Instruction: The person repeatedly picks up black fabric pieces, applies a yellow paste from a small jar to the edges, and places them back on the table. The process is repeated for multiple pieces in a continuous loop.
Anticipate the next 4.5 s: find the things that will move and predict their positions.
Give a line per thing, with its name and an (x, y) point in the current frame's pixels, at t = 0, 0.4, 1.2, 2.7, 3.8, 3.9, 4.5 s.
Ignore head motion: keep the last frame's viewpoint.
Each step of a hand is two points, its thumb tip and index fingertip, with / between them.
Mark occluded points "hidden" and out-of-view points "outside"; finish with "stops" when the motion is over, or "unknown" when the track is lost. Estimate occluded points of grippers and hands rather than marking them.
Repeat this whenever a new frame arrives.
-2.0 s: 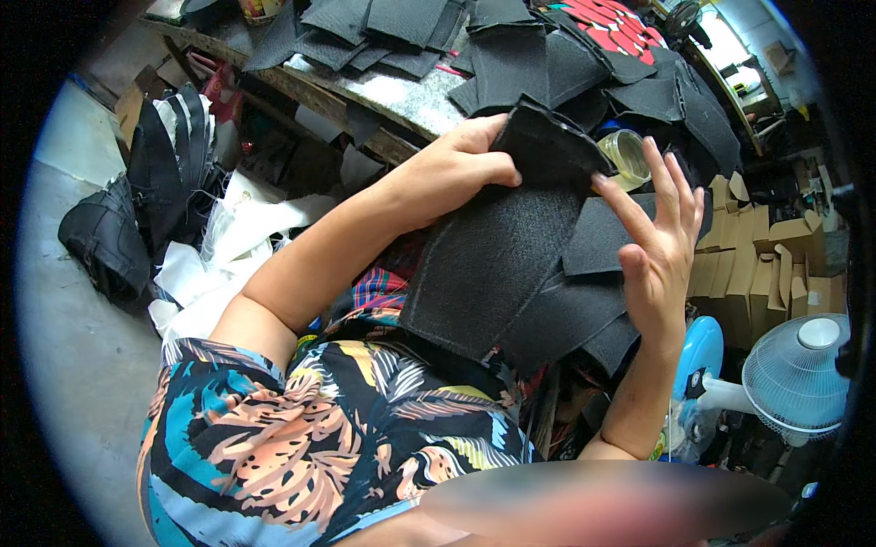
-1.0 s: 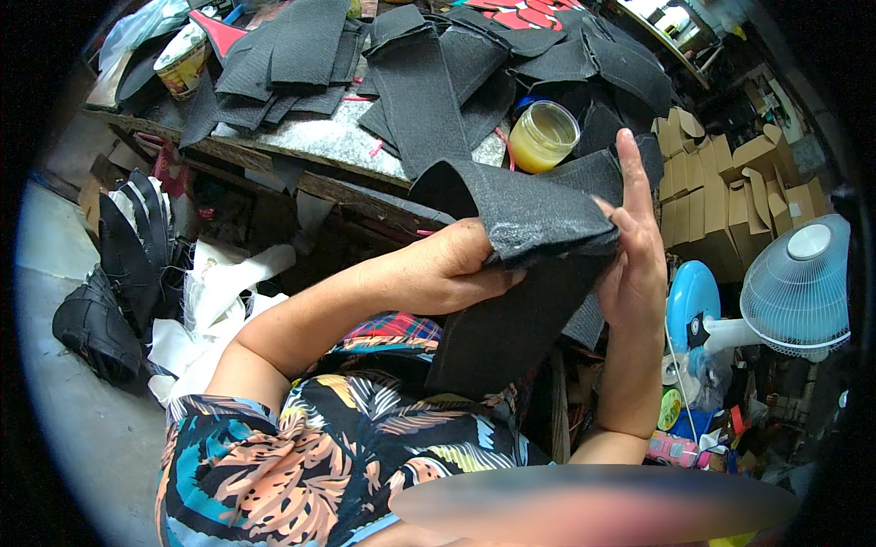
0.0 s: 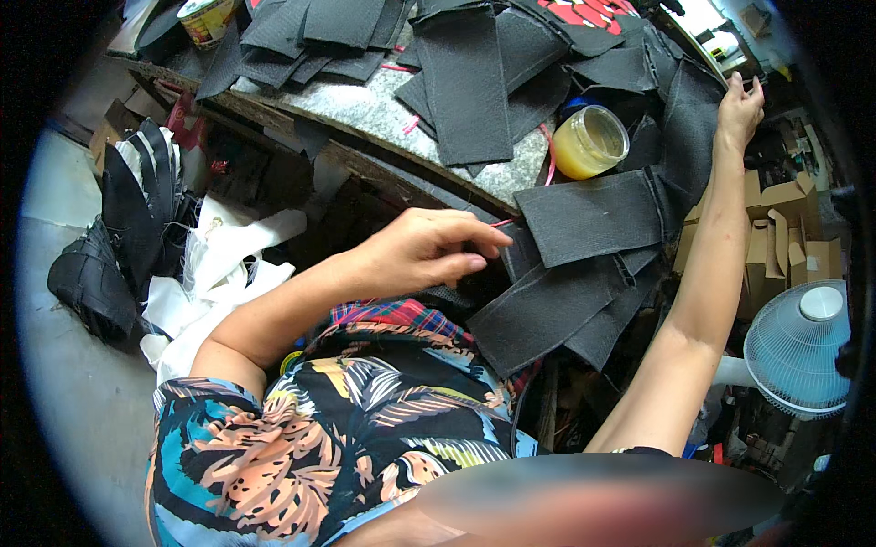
black fabric piece: (691, 130) (703, 146) stops
black fabric piece: (342, 18) (342, 18) (342, 18) (342, 18) (342, 18) (342, 18) (376, 2)
left hand: (479, 265)/(509, 242) (442, 240)/(419, 267) (505, 366)/(481, 349) unknown
right hand: (729, 68)/(750, 76) (714, 73)/(736, 60) (709, 240)/(719, 262) (670, 246)/(718, 243) (682, 260)/(714, 245) (683, 261)/(712, 243) unknown

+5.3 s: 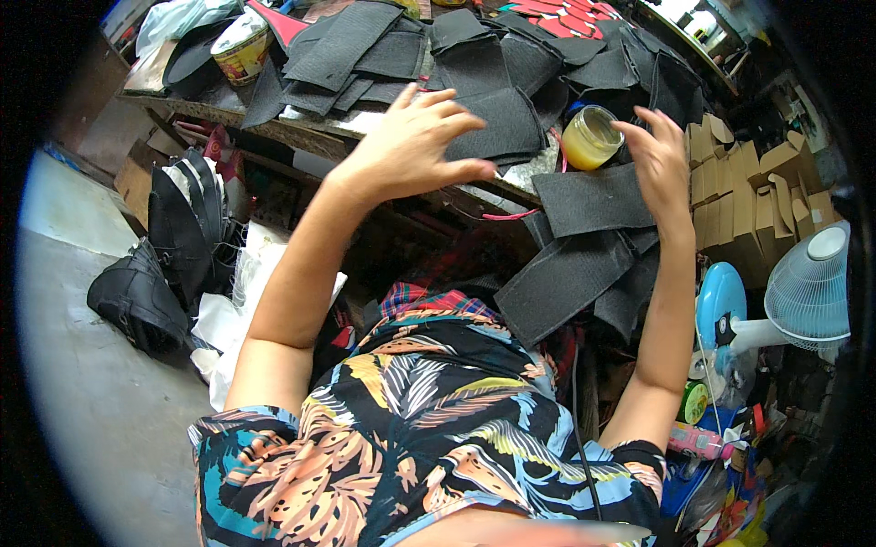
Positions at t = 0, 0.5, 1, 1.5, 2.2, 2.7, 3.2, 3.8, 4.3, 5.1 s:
black fabric piece: (479, 126) (442, 130) (445, 133) (446, 133) (448, 134) (448, 132) (446, 128) (521, 215) (514, 235) (488, 264)
left hand: (478, 174)/(477, 120) (474, 155)/(483, 136) (483, 156)/(483, 138) (487, 156)/(485, 136) (485, 153)/(483, 137) (481, 153)/(482, 136) (471, 119)/(472, 113) (498, 152)/(501, 139) (522, 227)/(517, 214) (485, 265)/(508, 249)
right hand: (624, 134)/(621, 122) (615, 117)/(624, 108) (548, 123)/(540, 105) (537, 136)/(523, 125) (533, 191)/(523, 175) (572, 128)/(595, 131) (633, 168)/(632, 157) (585, 233)/(663, 166) (547, 233)/(619, 162) (523, 257)/(525, 183)

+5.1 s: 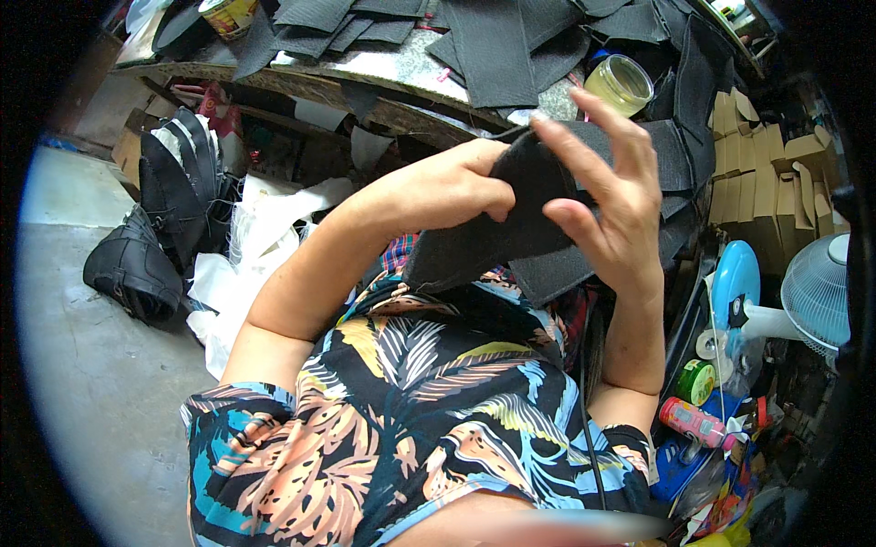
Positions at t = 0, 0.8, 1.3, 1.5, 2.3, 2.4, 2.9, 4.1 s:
black fabric piece: (500, 216) (487, 170) (469, 148) (554, 211) (611, 178) stops
black fabric piece: (318, 11) (318, 11) (318, 11) (318, 11) (318, 11) (318, 11) outside (470, 82)
left hand: (496, 217)/(522, 201) (467, 151)/(486, 132) (434, 167)/(468, 111) (488, 258)/(526, 231) (506, 140)/(518, 115) (502, 133)/(511, 111) (385, 0)/outside (508, 133)/(519, 104)
right hand: (540, 210)/(545, 126) (573, 272)/(569, 176) (619, 241)/(577, 144) (631, 203)/(628, 128) (714, 147)/(748, 129) (690, 113)/(687, 97) (631, 58)/(642, 85) (576, 108)/(566, 86)

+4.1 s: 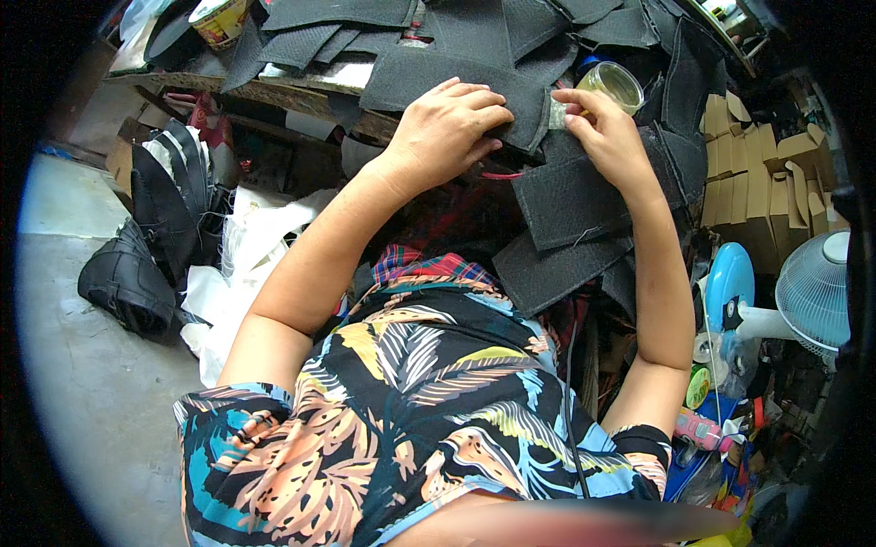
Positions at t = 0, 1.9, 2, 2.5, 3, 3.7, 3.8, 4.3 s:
black fabric piece: (456, 96) (461, 83) (475, 6) (601, 169) (590, 151) (499, 217) (494, 214) (485, 211)
left hand: (498, 143)/(508, 113) (492, 98)/(499, 87) (458, 24)/(463, 10) (509, 113)/(506, 100) (524, 155)/(510, 113) (531, 185)/(554, 141) (525, 190)/(550, 153) (504, 188)/(531, 152)
right hand: (566, 116)/(556, 94) (646, 110)/(643, 96) (685, 133)/(664, 86) (576, 148)/(655, 70) (589, 137)/(678, 76) (604, 181)/(549, 106) (578, 166)/(551, 96) (552, 196)/(553, 138)

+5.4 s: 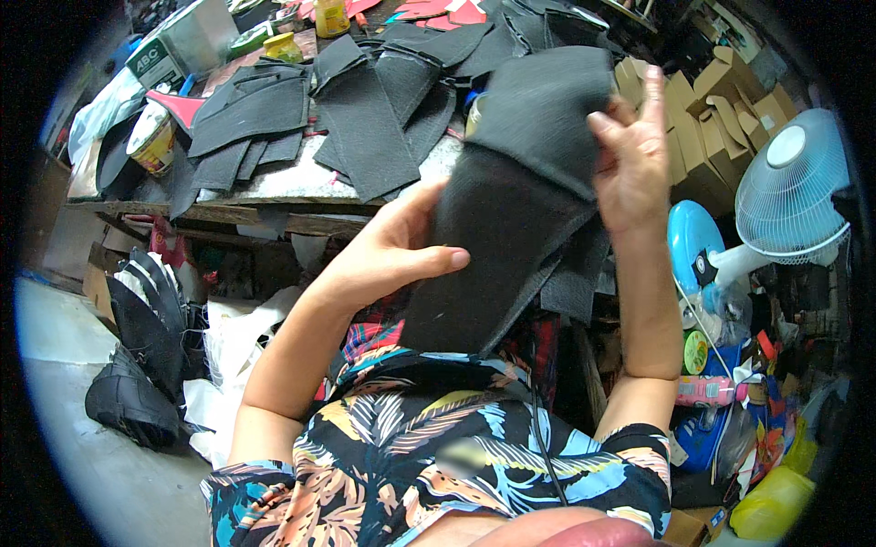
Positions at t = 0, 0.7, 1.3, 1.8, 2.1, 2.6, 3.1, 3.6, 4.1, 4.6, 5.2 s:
black fabric piece: (513, 191) (490, 171) (461, 178) stops
black fabric piece: (249, 116) (249, 116) (230, 126) (209, 82) (343, 215) (400, 209) (369, 241) (370, 282) (332, 262) (346, 193) (336, 163)
left hand: (467, 262)/(477, 187) (411, 202)/(414, 166) (293, 127)/(292, 96) (209, 76)/(202, 68) (384, 155)/(355, 180) (402, 185)/(368, 186) (401, 207)/(413, 177) (404, 230)/(427, 196) (347, 187)/(356, 172) (356, 171)/(356, 160) (378, 200)/(373, 187)
right hand: (595, 121)/(648, 71) (543, 97)/(537, 81) (491, 97)/(517, 99) (565, 89)/(551, 56) (436, 236)/(475, 59) (483, 164)/(526, 48) (432, 219)/(413, 127) (425, 245)/(402, 152) (446, 241)/(423, 170) (466, 128)/(512, 125) (587, 125)/(463, 93)

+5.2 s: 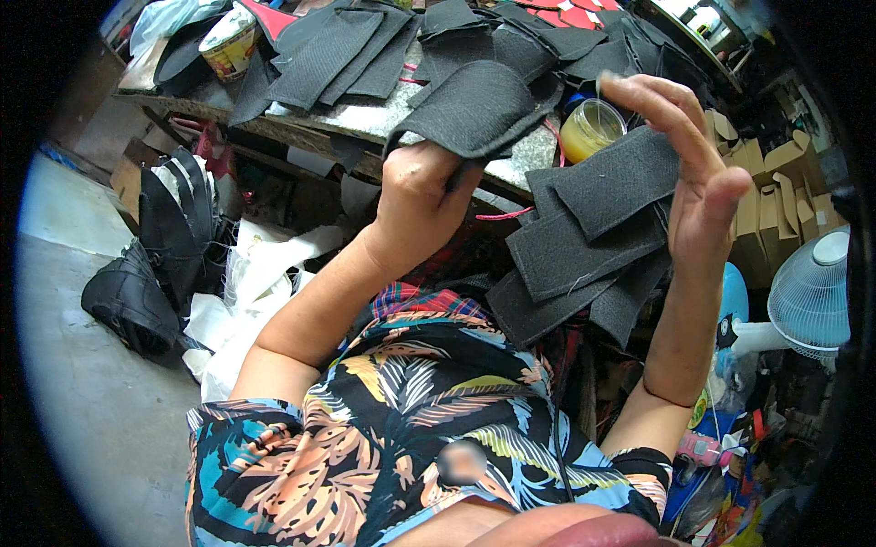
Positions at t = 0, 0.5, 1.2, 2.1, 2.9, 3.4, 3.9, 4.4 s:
black fabric piece: (472, 112) (464, 110) (485, 121) (478, 132) (666, 46) (557, 72) (565, 62) (535, 73)
left hand: (476, 165)/(476, 150) (478, 190)/(487, 169) (484, 192)/(487, 175) (475, 189)/(481, 152) (532, 181)/(537, 96) (545, 157)/(506, 66) (536, 15)/outside (478, 71)/(475, 25)
right hand: (721, 175)/(604, 96) (690, 169)/(538, 120) (512, 337)/(501, 166) (598, 191)/(562, 115) (700, 52)/(710, 9) (607, 15)/outside outside (630, 46)/(640, 1)

